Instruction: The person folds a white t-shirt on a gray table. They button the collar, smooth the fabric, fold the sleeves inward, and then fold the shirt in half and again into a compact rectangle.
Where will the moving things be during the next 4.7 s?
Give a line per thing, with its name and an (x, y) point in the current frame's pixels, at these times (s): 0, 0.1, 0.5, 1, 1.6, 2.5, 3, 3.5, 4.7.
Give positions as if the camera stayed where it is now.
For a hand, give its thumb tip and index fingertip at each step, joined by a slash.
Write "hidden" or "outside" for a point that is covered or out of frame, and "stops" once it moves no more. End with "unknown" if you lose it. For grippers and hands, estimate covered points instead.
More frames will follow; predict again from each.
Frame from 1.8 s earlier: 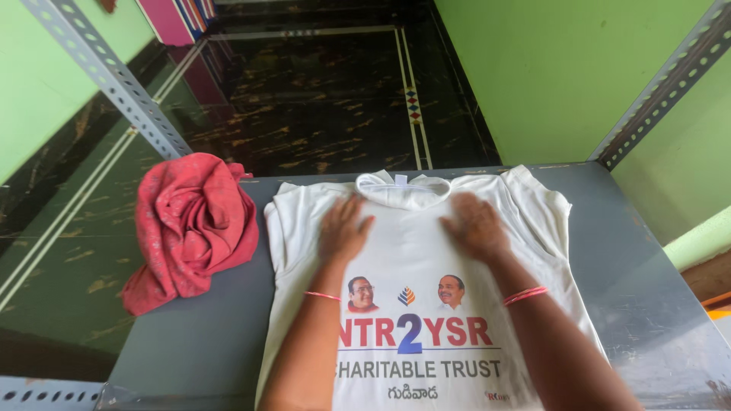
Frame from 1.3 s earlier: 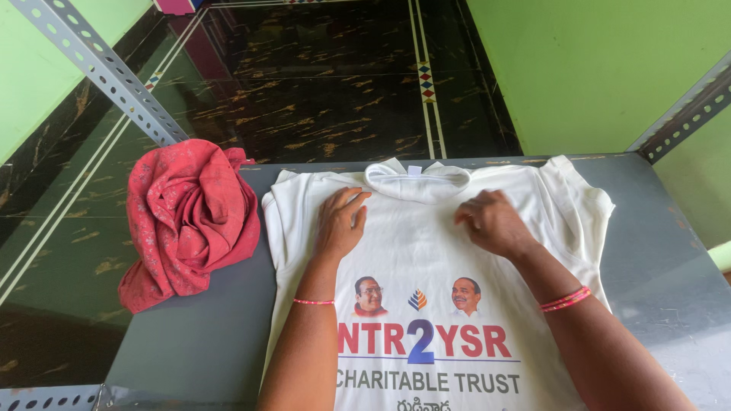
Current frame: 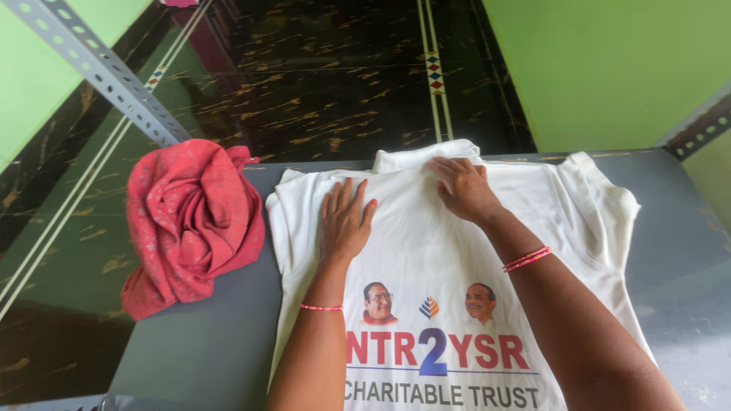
white printed t-shirt: (436, 311) (440, 311) (435, 305) (452, 318) (452, 318) (450, 273) (454, 287) (454, 287) (437, 299)
left hand: (376, 202)/(366, 179) (377, 203)/(367, 181) (365, 199)/(352, 178) (381, 187)/(384, 180) (488, 265)/(464, 228) (349, 189)/(331, 167) (377, 220)/(371, 194) (607, 226)/(582, 197) (473, 135)/(470, 149)
right hand: (441, 185)/(429, 163) (450, 188)/(437, 174) (493, 189)/(510, 157) (668, 273)/(667, 261) outside (524, 199)/(529, 170) (639, 329)/(657, 311) outside outside

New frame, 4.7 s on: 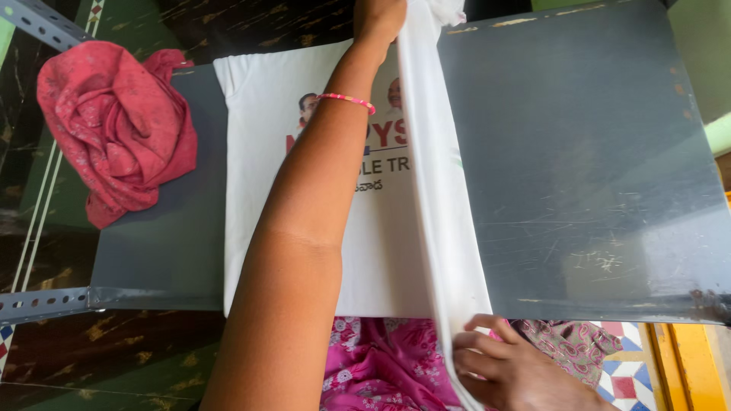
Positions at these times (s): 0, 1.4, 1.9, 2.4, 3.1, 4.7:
white printed t-shirt: (360, 177) (347, 175) (346, 178) (349, 172) (343, 185) (334, 196)
left hand: outside/(401, 10) (364, 85)/(339, 80) (413, 305)/(426, 262) (391, 325)/(395, 297) (384, 339)/(378, 321) unknown
right hand: (478, 410)/(465, 383) (427, 387)/(435, 371) (464, 315)/(464, 312) (474, 337)/(466, 339) (465, 355)/(473, 357) (420, 12)/(438, 22)

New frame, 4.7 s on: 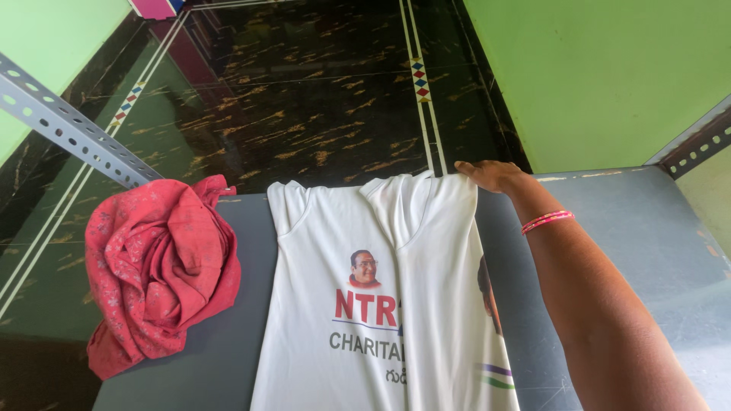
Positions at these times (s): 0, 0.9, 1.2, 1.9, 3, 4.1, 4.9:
white printed t-shirt: (386, 337) (400, 334) (400, 334) (400, 334) (400, 334) (406, 321) (399, 329)
right hand: (458, 164)/(468, 170) (457, 130)/(457, 127) (446, 222)/(444, 206) (434, 307)/(443, 258) (449, 323)/(457, 274) (435, 227)/(455, 197) (434, 234)/(453, 202)

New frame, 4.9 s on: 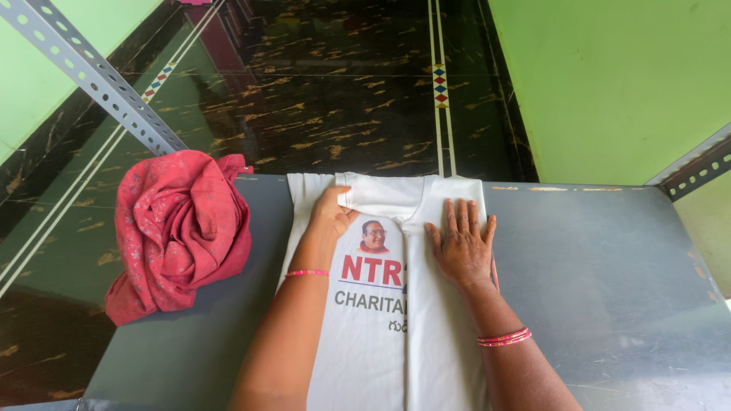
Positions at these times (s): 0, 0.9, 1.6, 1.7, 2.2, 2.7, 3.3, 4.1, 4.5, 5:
white printed t-shirt: (386, 314) (376, 313) (376, 336) (376, 336) (376, 336) (411, 324) (430, 322) (438, 295) (438, 295) (433, 302)
left hand: (349, 185)/(352, 183) (463, 168)/(444, 152) (411, 239)/(406, 213) (378, 270)/(376, 244) (280, 409)/(252, 369) outside/(336, 395) outside outside outside outside
right hand: (430, 227)/(452, 200) (453, 222)/(461, 197) (464, 227)/(464, 203) (464, 227)/(465, 204) (370, 227)/(370, 210) (317, 197)/(324, 177) (411, 149)/(405, 152) (445, 208)/(451, 187) outside outside

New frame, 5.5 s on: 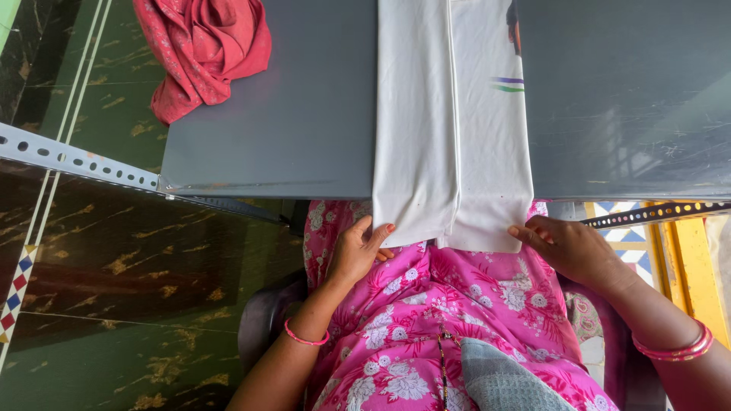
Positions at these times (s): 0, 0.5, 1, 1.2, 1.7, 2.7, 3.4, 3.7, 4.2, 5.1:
white printed t-shirt: (452, 94) (446, 108) (455, 94) (453, 93) (448, 88) (450, 106) (446, 145) (447, 160) (440, 139) (449, 137)
left hand: (392, 226)/(390, 228) (438, 247)/(423, 214) (388, 226)/(357, 212) (390, 215)/(377, 204) (372, 212)/(374, 202) (378, 225)/(386, 215) (384, 302)/(370, 276) (383, 302)/(386, 280) (447, 191)/(431, 149) (444, 180)/(448, 162)
right hand: (517, 234)/(530, 241) (492, 167)/(499, 166) (460, 231)/(472, 219) (452, 223)/(452, 233) (495, 222)/(512, 218) (530, 214)/(515, 220) (509, 297)/(522, 300) (530, 294)/(539, 291) (508, 66)/(511, 67) outside

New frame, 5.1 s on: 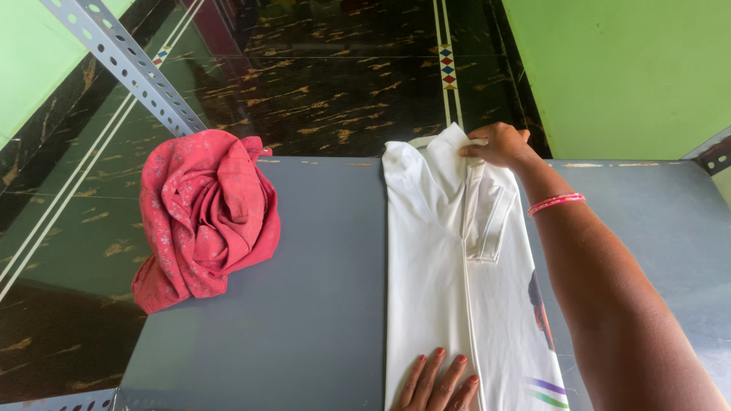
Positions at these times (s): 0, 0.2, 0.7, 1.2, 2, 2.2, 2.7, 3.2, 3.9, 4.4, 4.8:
white printed t-shirt: (468, 325) (468, 321) (469, 319) (470, 322) (469, 322) (472, 323) (474, 323) (483, 320) (472, 318) stops
left hand: (467, 391)/(473, 372) (476, 402)/(481, 376) outside/(495, 393) outside/(497, 397) outside/(496, 398) outside/(495, 396) outside/(504, 392) unknown
right hand: (458, 156)/(471, 140) (461, 149)/(474, 134) (462, 142)/(474, 135) (456, 150)/(469, 137) (482, 165)/(488, 169) (497, 165)/(514, 155) (397, 145)/(407, 140) (456, 111)/(465, 113) (506, 189)/(519, 187) (492, 190)/(514, 171) (497, 204)/(523, 184)

